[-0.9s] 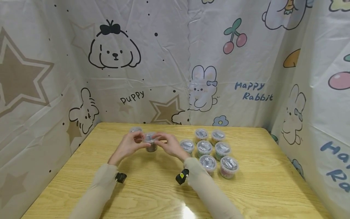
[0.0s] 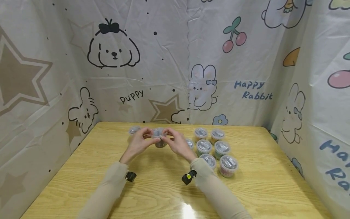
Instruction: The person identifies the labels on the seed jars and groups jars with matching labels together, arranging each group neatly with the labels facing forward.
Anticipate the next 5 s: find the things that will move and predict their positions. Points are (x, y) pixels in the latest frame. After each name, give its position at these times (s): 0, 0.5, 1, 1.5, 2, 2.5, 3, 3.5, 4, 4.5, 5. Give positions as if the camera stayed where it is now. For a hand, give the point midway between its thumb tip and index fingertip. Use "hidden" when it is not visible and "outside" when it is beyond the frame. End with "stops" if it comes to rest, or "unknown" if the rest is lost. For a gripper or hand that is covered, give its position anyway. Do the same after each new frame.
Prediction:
clear seed jar with purple label: (160, 138) (162, 139) (165, 139) (169, 139) (170, 142) (172, 141) (173, 138) (173, 141) (175, 141) (174, 139) (173, 138)
left hand: (156, 137) (158, 137) (161, 137) (165, 139) (165, 140) (168, 139) (170, 136) (168, 138) (169, 138) stops
right hand: (162, 135) (165, 136) (168, 137) (171, 138) (173, 138) (175, 138) (176, 136) (178, 136) stops

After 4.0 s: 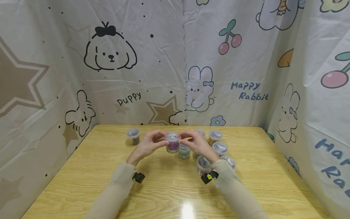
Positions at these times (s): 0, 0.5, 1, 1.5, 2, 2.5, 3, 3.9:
clear seed jar with purple label: (173, 142) (172, 140) (171, 140) (174, 144) (175, 144) (175, 142) (178, 143) (183, 152)
left hand: (167, 139) (170, 138) (169, 138) (169, 141) (170, 140) (172, 138) (173, 138) (177, 152)
right hand: (178, 138) (176, 137) (176, 136) (180, 140) (181, 140) (180, 138) (182, 137) (187, 151)

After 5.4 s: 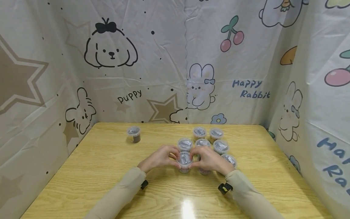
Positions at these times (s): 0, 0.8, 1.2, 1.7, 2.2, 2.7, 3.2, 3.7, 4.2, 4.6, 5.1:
clear seed jar with yellow-green label: (134, 134) (134, 134) (134, 134) (134, 134) (134, 134) (134, 134) (134, 134) (135, 135) (136, 135) (138, 136) (143, 134)
left hand: (178, 163) (179, 163) (179, 159) (171, 149) (154, 137) (143, 130) (137, 130) (135, 134) (138, 136) (138, 136) (142, 134)
right hand: (189, 162) (189, 162) (188, 155) (180, 146) (165, 137) (154, 133) (147, 133) (141, 135) (143, 135) (141, 134) (146, 132)

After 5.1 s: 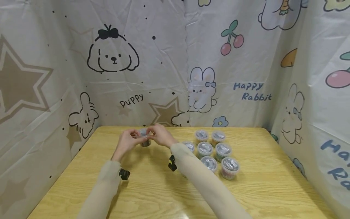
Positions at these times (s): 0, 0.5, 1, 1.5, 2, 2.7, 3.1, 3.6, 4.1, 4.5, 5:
clear seed jar with yellow-green label: (145, 137) (152, 137) (158, 135) (166, 138) (170, 139) (173, 135) (173, 137) (175, 136) (175, 136) (178, 138) (179, 136)
left hand: (144, 137) (150, 136) (155, 135) (162, 137) (166, 137) (170, 133) (169, 135) (172, 133) (172, 133) (174, 134) (175, 134)
right hand: (147, 135) (155, 133) (161, 133) (168, 135) (172, 136) (175, 134) (177, 134) (179, 135) (180, 133) stops

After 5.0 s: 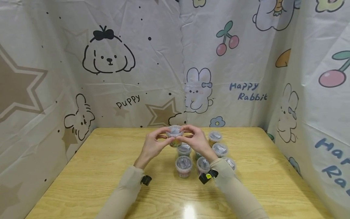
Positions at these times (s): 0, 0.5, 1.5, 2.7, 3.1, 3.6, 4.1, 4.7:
clear seed jar with yellow-green label: (175, 136) (174, 137) (174, 137) (176, 133) (177, 131) (178, 130) (179, 129) (181, 130)
right hand: (178, 134) (180, 132) (179, 135) (179, 132) (179, 130) (182, 127) (183, 128) (185, 130)

